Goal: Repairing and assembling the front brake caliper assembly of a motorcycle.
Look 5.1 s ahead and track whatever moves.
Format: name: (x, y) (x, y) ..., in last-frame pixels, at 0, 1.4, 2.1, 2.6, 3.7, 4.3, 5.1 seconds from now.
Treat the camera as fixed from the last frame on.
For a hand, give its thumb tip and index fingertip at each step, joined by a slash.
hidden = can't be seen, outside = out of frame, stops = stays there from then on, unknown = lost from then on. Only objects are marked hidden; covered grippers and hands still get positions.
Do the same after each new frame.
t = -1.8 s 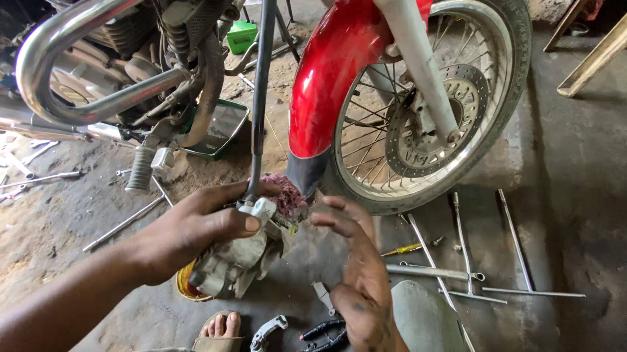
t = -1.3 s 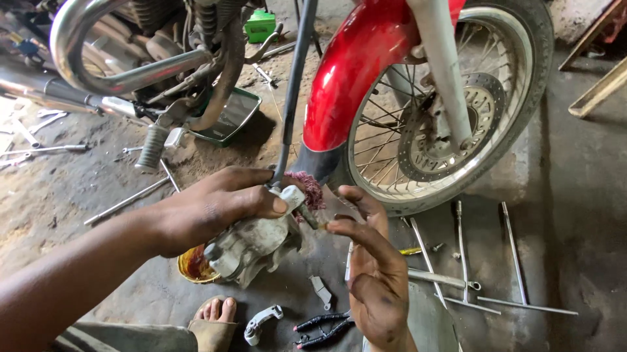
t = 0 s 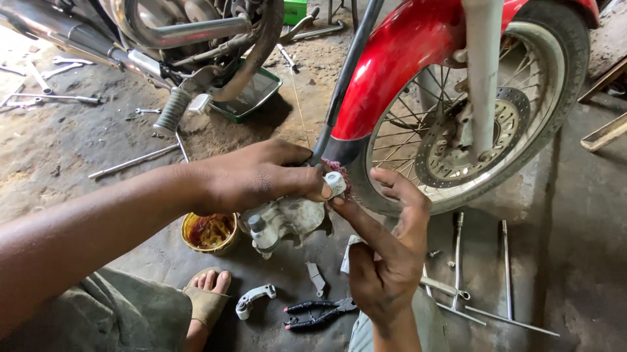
silver brake caliper with hose: (291, 215) (287, 218) (295, 235) (296, 219) (302, 224) (298, 224) (297, 230)
pink cotton waste rag: (338, 176) (333, 173) (345, 175) (329, 166) (338, 170) (336, 170) (344, 179)
left hand: (325, 187)/(321, 185) (318, 201)/(312, 189) (332, 224)/(332, 196) (333, 214)/(329, 179) (338, 216)/(328, 178) (331, 216)/(325, 172) (331, 224)/(332, 191)
right hand: (360, 244)/(342, 200) (361, 250)/(349, 203) (361, 260)/(340, 217) (358, 239)/(360, 199) (374, 280)/(358, 201) (359, 262)/(347, 206) (376, 243)/(346, 207)

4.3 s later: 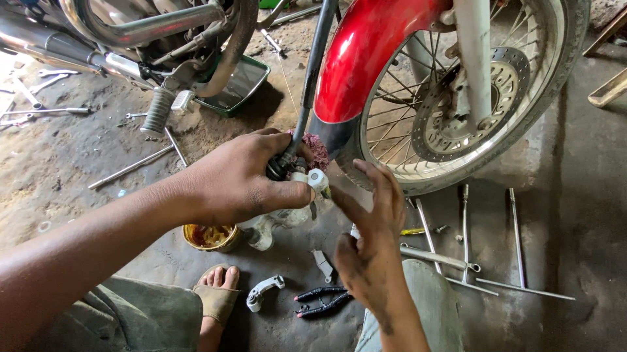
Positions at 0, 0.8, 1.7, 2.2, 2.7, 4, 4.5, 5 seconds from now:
silver brake caliper with hose: (279, 211) (279, 218) (293, 210) (274, 220) (274, 222) (280, 220) (287, 193) (277, 190)
pink cotton waste rag: (313, 151) (323, 160) (315, 153) (327, 166) (326, 167) (331, 174) (328, 154) (324, 132)
left hand: (310, 199)/(305, 155) (311, 208)/(314, 174) (320, 187)/(298, 171) (305, 205)/(316, 173) (303, 207)/(307, 175) (307, 205)/(322, 169) (283, 164)/(301, 164) (248, 147)/(293, 140)
right hand: (348, 244)/(330, 188) (365, 223)/(329, 188) (346, 247)/(340, 195) (386, 213)/(344, 180) (378, 189)/(336, 178) (387, 193)/(342, 186) (431, 254)/(397, 206) (269, 280)/(283, 237)

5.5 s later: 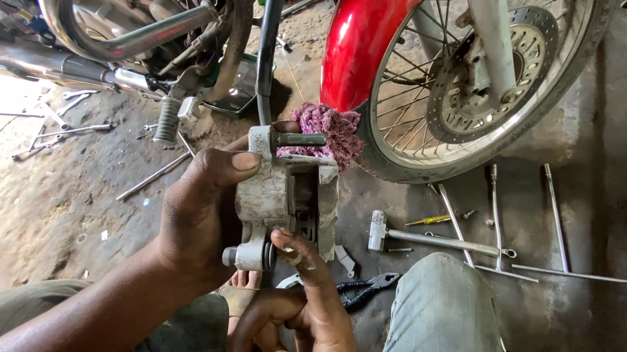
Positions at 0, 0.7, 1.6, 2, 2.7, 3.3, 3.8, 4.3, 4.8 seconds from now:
silver brake caliper with hose: (279, 198) (289, 201) (291, 197) (303, 197) (296, 193) (288, 200) (297, 230) (290, 226) (260, 223)
pink cotton waste rag: (328, 132) (336, 145) (329, 136) (335, 136) (324, 132) (331, 140) (356, 175) (340, 170) (284, 152)
left hand: (242, 159)/(301, 131) (262, 165)/(315, 148) (257, 156)/(306, 146) (276, 161)/(319, 148) (254, 148)/(298, 142) (249, 148)/(295, 145) (292, 193)/(333, 164) (280, 193)/(314, 169) (256, 187)/(278, 165)
right hand: (257, 332)/(285, 237) (279, 318)/(269, 229) (260, 330)/(303, 230) (260, 327)/(321, 224) (295, 314)/(312, 248) (369, 277)/(380, 225) (343, 209)/(325, 188) (345, 207)/(346, 217) (303, 265)/(309, 250)

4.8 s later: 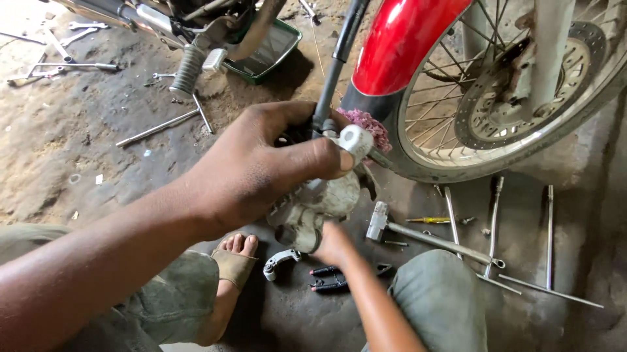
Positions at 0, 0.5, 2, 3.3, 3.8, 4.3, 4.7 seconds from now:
silver brake caliper with hose: (325, 196) (314, 201) (322, 201) (321, 196) (321, 184) stops
pink cotton waste rag: (365, 127) (358, 120) (369, 122) (384, 134) (370, 113) (376, 112) (377, 117)
curved silver caliper bracket: (279, 259) (279, 259) (281, 247) (434, 166) (488, 212) (452, 211) (432, 212)
left hand: (340, 158)/(346, 141) (331, 159)/(340, 129) (347, 168)/(346, 123) (338, 164)/(337, 129) (323, 134)/(335, 117) (336, 139)/(350, 116) (334, 141)/(344, 126)
right hand: (310, 246)/(317, 233) (297, 256)/(302, 242) (290, 253)/(291, 248) (433, 165)/(414, 157) (443, 199)/(504, 170) (404, 218)/(455, 190) (392, 223)/(433, 194)

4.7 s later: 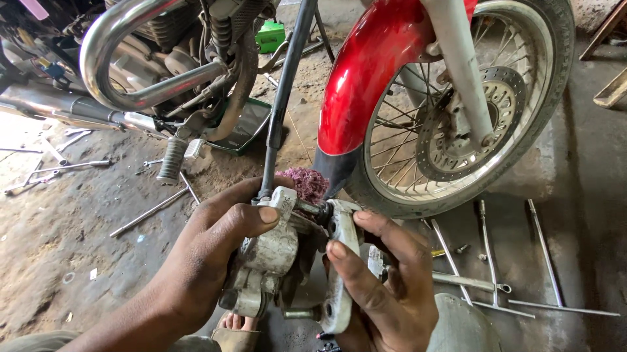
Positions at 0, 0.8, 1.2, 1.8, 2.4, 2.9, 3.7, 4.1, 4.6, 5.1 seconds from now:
silver brake caliper with hose: (266, 252) (252, 249) (260, 258) (262, 257) (258, 246) (254, 254) (263, 252) (258, 256) (266, 260) (263, 259)
pink cotton waste rag: (305, 184) (294, 182) (300, 187) (303, 188) (311, 181) (311, 179) (318, 181) (314, 181) (315, 185) (305, 178)
curved silver caliper bracket: (340, 264) (323, 258) (321, 273) (318, 277) (319, 267) (323, 269) (322, 269) (328, 274) (335, 274) (336, 274)
left hand: (264, 214)/(285, 193) (243, 204)/(276, 189) (253, 214)/(275, 191) (255, 215)/(281, 192) (253, 205)/(294, 186) (267, 230)/(281, 186) (269, 240)/(270, 173) (258, 214)/(281, 187) (269, 237)/(291, 202) (276, 224)/(287, 182)
right hand: (321, 276)/(331, 251) (290, 333)/(335, 214) (278, 345)/(341, 220) (266, 348)/(336, 221) (266, 334)/(333, 216) (268, 342)/(346, 210) (273, 330)/(352, 204) (277, 342)/(344, 206) (289, 349)/(345, 192) (297, 343)/(344, 199)

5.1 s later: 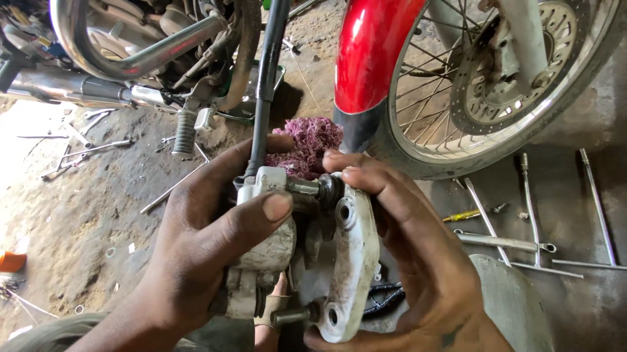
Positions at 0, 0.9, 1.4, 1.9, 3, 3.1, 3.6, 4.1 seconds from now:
silver brake caliper with hose: (265, 244) (275, 247) (283, 247) (296, 239) (280, 249) (278, 240) (272, 246) (289, 247)
pink cotton waste rag: (306, 144) (315, 147) (318, 153) (316, 152) (314, 181) (309, 172) (330, 195) (348, 213)
curved silver caliper bracket: (351, 259) (324, 257) (336, 257) (339, 244) (320, 265) (311, 250) (309, 257) (269, 275)
left hand: (272, 204)/(287, 151) (289, 207)/(303, 153) (300, 207)/(304, 161) (304, 204)/(307, 155) (299, 151)/(313, 160) (296, 147)/(312, 157) (297, 161)/(305, 164) (290, 163)/(320, 179)
right hand: (311, 340)/(354, 166) (283, 327)/(337, 173) (317, 340)/(364, 154) (297, 338)/(357, 133) (291, 316)/(326, 157) (284, 336)/(319, 147) (285, 343)/(324, 150) (341, 210)/(326, 171)

